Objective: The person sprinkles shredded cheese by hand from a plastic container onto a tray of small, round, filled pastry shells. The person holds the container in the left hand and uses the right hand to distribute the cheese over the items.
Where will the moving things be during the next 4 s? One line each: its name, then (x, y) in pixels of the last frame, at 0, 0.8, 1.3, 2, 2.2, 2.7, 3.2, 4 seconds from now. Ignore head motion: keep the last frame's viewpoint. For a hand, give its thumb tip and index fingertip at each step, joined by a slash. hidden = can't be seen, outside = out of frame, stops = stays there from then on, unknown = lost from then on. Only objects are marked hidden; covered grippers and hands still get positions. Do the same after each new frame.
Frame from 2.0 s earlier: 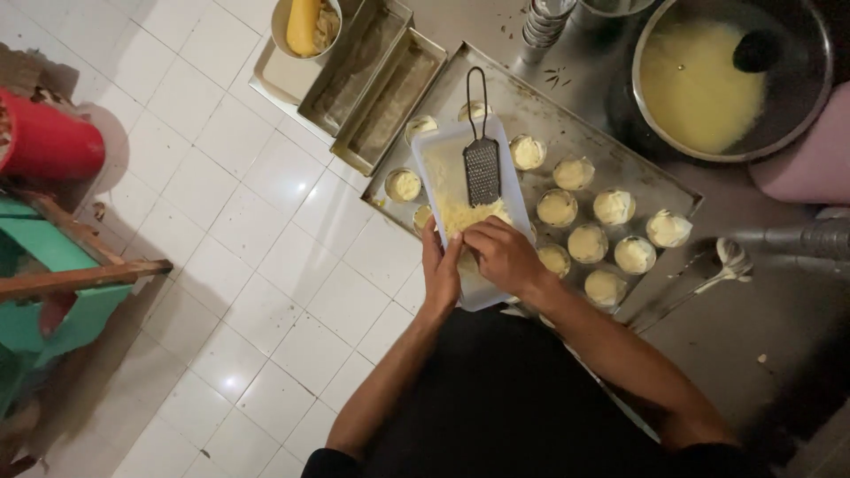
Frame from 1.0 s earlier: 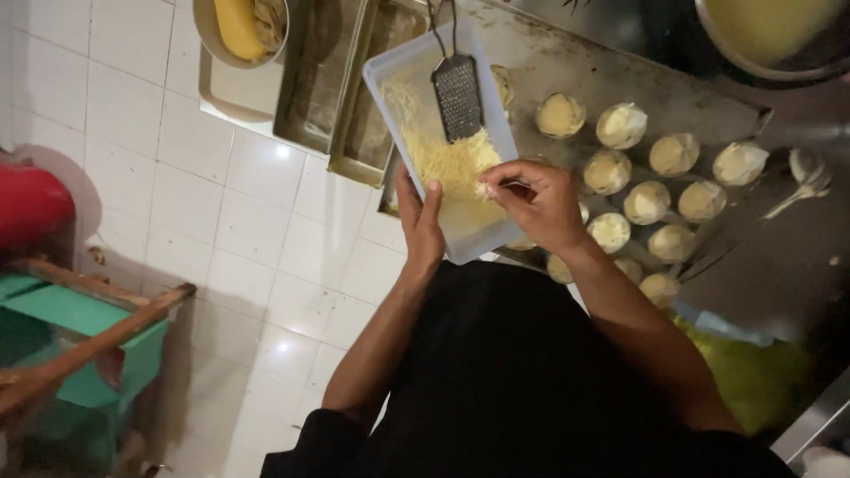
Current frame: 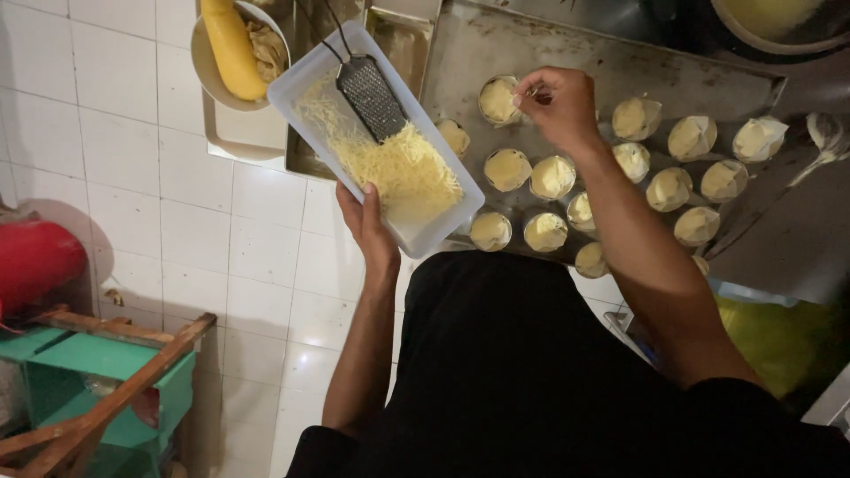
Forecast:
translucent plastic container of shredded cheese: (376, 139) (388, 133) (390, 132) (391, 131) (394, 129) (415, 132) (411, 135) (405, 141)
metal hand grater with wire handle: (368, 93) (384, 88) (385, 88) (389, 87) (390, 85) (419, 82) (409, 89) (403, 95)
left hand: (368, 186)/(351, 165) (379, 179)/(354, 159) (379, 176)/(357, 155) (382, 175)/(360, 154) (385, 173)/(361, 155) (410, 171)/(382, 150) (399, 178)/(378, 156) (394, 184)/(374, 162)
right hand: (515, 96)/(514, 92) (513, 90)/(510, 90) (517, 99)/(509, 88) (516, 100)/(506, 95) (517, 95)/(512, 87) (439, 183)/(434, 185) (511, 116)/(513, 108) (517, 93)/(522, 92)

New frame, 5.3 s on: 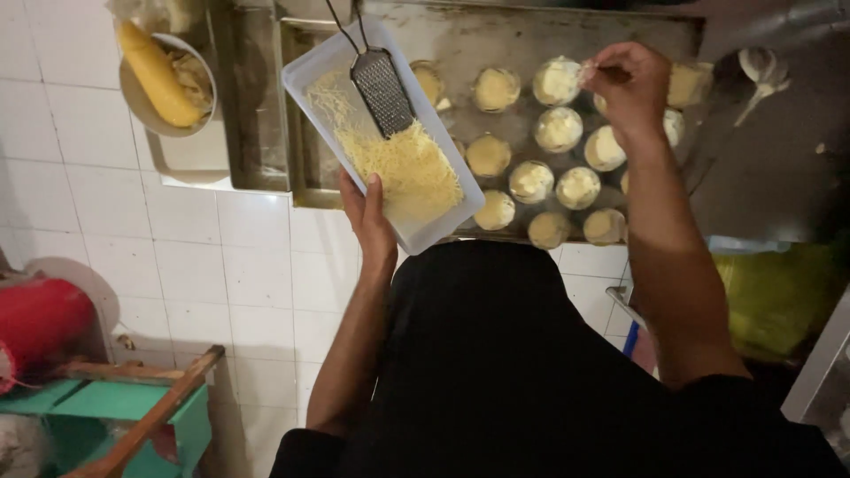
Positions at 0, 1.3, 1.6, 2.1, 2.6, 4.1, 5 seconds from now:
translucent plastic container of shredded cheese: (384, 137) (463, 152) (477, 145) (495, 141) (483, 143) (469, 154) (502, 161)
metal hand grater with wire handle: (380, 88) (463, 105) (478, 96) (505, 92) (486, 93) (471, 106) (509, 113)
left hand: (372, 177)/(350, 156) (456, 191)/(421, 173) (466, 177)/(426, 163) (483, 175)/(450, 153) (469, 180)/(432, 163) (456, 190)/(433, 168) (497, 188)/(447, 171)
right hand: (581, 69)/(596, 63) (571, 78)/(568, 72) (527, 157)/(521, 149) (494, 183)/(486, 184) (579, 100)/(584, 82) (588, 69)/(586, 66) (509, 215)/(501, 205)

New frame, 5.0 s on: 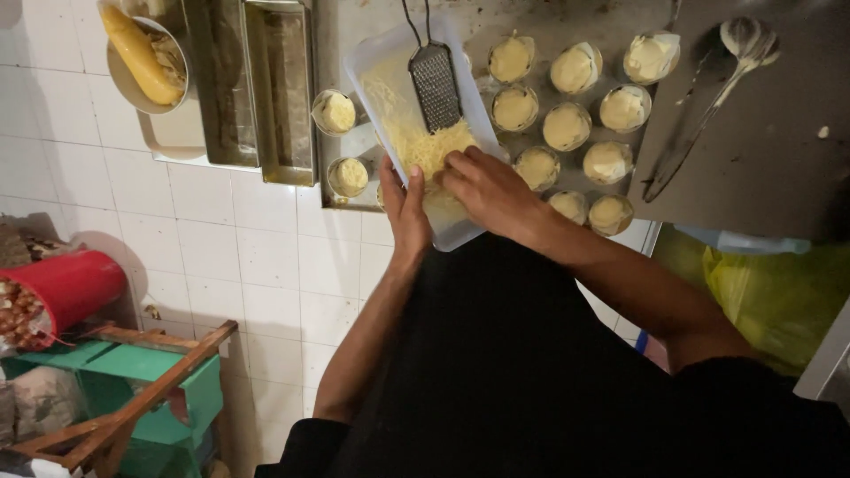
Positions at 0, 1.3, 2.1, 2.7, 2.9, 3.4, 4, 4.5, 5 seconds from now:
translucent plastic container of shredded cheese: (430, 133) (389, 282) (447, 230) (493, 153) (487, 146) (475, 146) (478, 147) (468, 162) (467, 168)
metal hand grater with wire handle: (434, 84) (367, 254) (435, 194) (488, 105) (479, 97) (465, 98) (472, 99) (455, 116) (454, 126)
left hand: (417, 158)/(383, 144) (407, 308)/(386, 293) (461, 271)/(430, 255) (501, 192)/(464, 177) (493, 184)/(458, 172) (477, 180)/(442, 168) (490, 178)/(450, 170) (472, 200)/(442, 188) (471, 208)/(444, 196)
right hand: (452, 192)/(444, 181) (424, 314)/(421, 324) (504, 263)/(504, 265) (537, 193)/(528, 189) (505, 184)/(514, 188) (513, 179)/(513, 179) (536, 174)/(536, 163) (595, 76)/(608, 54) (577, 52)/(584, 48)

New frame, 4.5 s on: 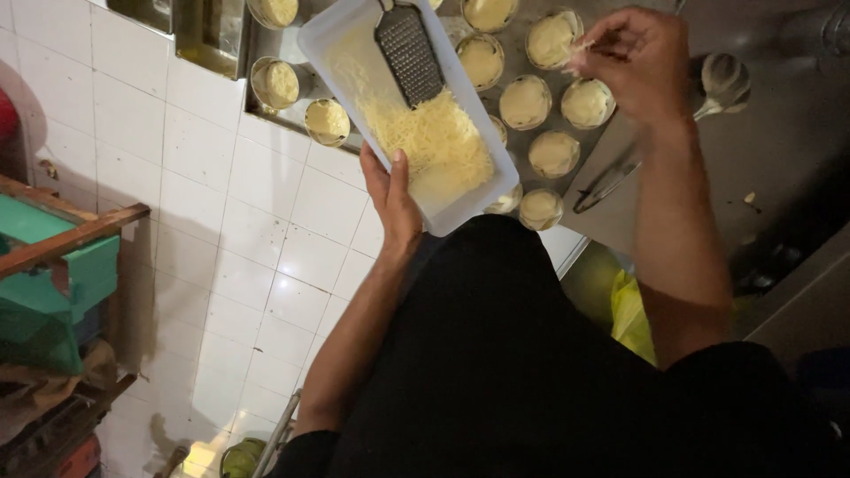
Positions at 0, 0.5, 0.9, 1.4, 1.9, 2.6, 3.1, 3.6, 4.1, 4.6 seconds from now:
translucent plastic container of shredded cheese: (408, 110) (403, 117) (403, 118) (405, 120) (407, 120) (408, 123) (407, 124) (411, 130) (426, 131) (414, 132)
metal hand grater with wire handle: (406, 52) (401, 62) (401, 63) (404, 63) (405, 64) (407, 67) (405, 69) (411, 75) (429, 77) (415, 80)
left hand: (396, 154)/(374, 131) (393, 162)/(373, 140) (393, 162)/(374, 138) (394, 162)/(378, 140) (395, 163)/(377, 139) (396, 166)/(376, 143) (395, 166)/(375, 144) (398, 170)/(383, 149) (415, 170)/(386, 148) (403, 174)/(378, 152)
right hand: (567, 62)/(586, 41) (564, 29)/(571, 27) (564, 29)/(568, 25) (573, 23)/(572, 23) (568, 30)/(572, 27) (572, 29)/(579, 25) (533, 94)/(533, 87) (534, 101)/(526, 96) (445, 194)/(442, 180) (442, 189)/(440, 190)

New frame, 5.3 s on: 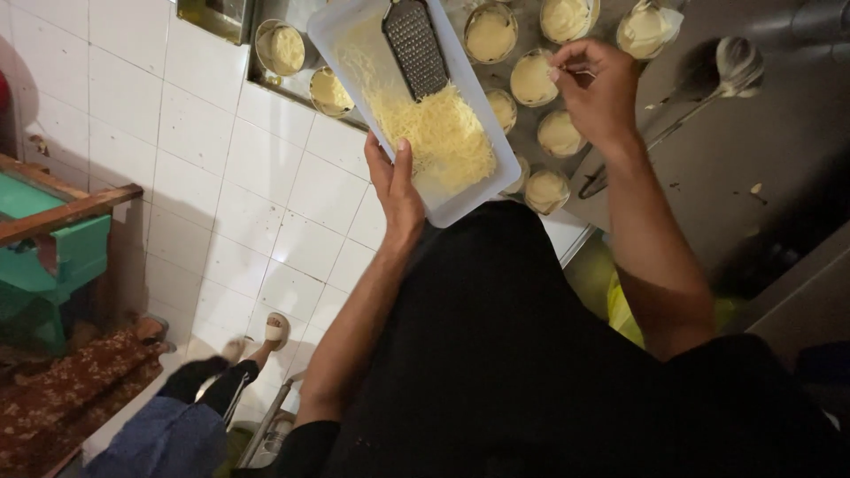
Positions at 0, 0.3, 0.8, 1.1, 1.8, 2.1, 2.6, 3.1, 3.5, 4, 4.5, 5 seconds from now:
translucent plastic container of shredded cheese: (414, 101) (415, 102) (418, 104) (419, 103) (416, 106) (420, 106) (415, 118) (430, 118) (442, 121) stops
metal hand grater with wire handle: (413, 45) (414, 46) (419, 48) (422, 46) (419, 50) (423, 51) (416, 65) (436, 62) (450, 67) stops
left hand: (400, 143)/(382, 123) (400, 145)/(378, 125) (404, 143)/(382, 125) (405, 143)/(385, 123) (403, 148)/(382, 127) (406, 146)/(385, 126) (415, 156)/(388, 132) (422, 158)/(396, 134) (428, 162)/(403, 137) stops
right hand: (552, 68)/(553, 63) (544, 71)/(548, 70) (543, 72)/(548, 71) (547, 75)/(548, 70) (548, 71)/(552, 68) (507, 134)/(507, 134) (455, 179)/(444, 164) (470, 178)/(469, 178) (542, 144)/(554, 141) (580, 128)/(587, 121) stops

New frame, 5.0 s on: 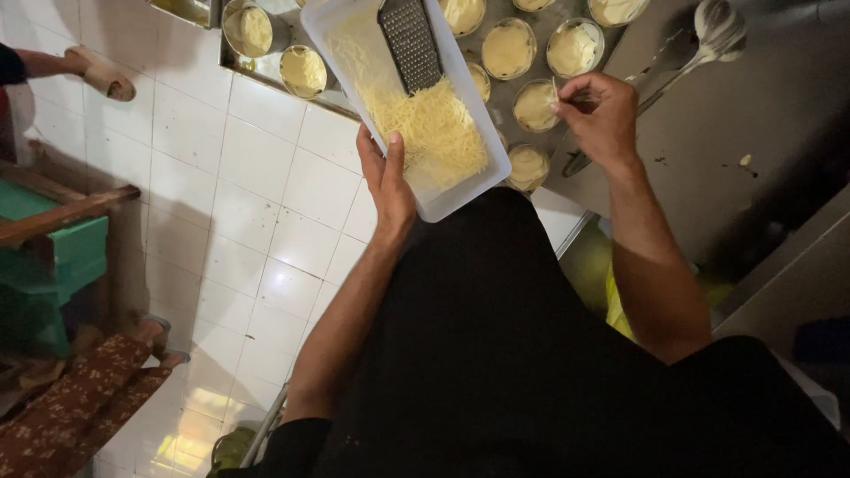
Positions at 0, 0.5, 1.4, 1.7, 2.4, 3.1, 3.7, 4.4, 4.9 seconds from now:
translucent plastic container of shredded cheese: (405, 97) (404, 94) (394, 95) (368, 93) (398, 110) (363, 108) (361, 101) (342, 101) (339, 103)
metal hand grater with wire handle: (409, 39) (408, 36) (396, 38) (361, 40) (403, 55) (363, 54) (365, 44) (345, 49) (343, 52)
left hand: (393, 136)/(373, 115) (391, 134)/(374, 114) (386, 134)/(358, 118) (359, 137)/(336, 120) (390, 148)/(364, 128) (348, 147)/(323, 126) (338, 133)/(322, 110) (322, 140)/(310, 117) (325, 141)/(307, 118)
right hand: (552, 104)/(559, 93) (553, 99)/(558, 92) (543, 134)/(548, 124) (493, 160)/(486, 153) (435, 172)/(424, 155) (395, 172)/(384, 175) (472, 147)/(484, 141) (494, 147)/(500, 139) (494, 150)/(497, 141)

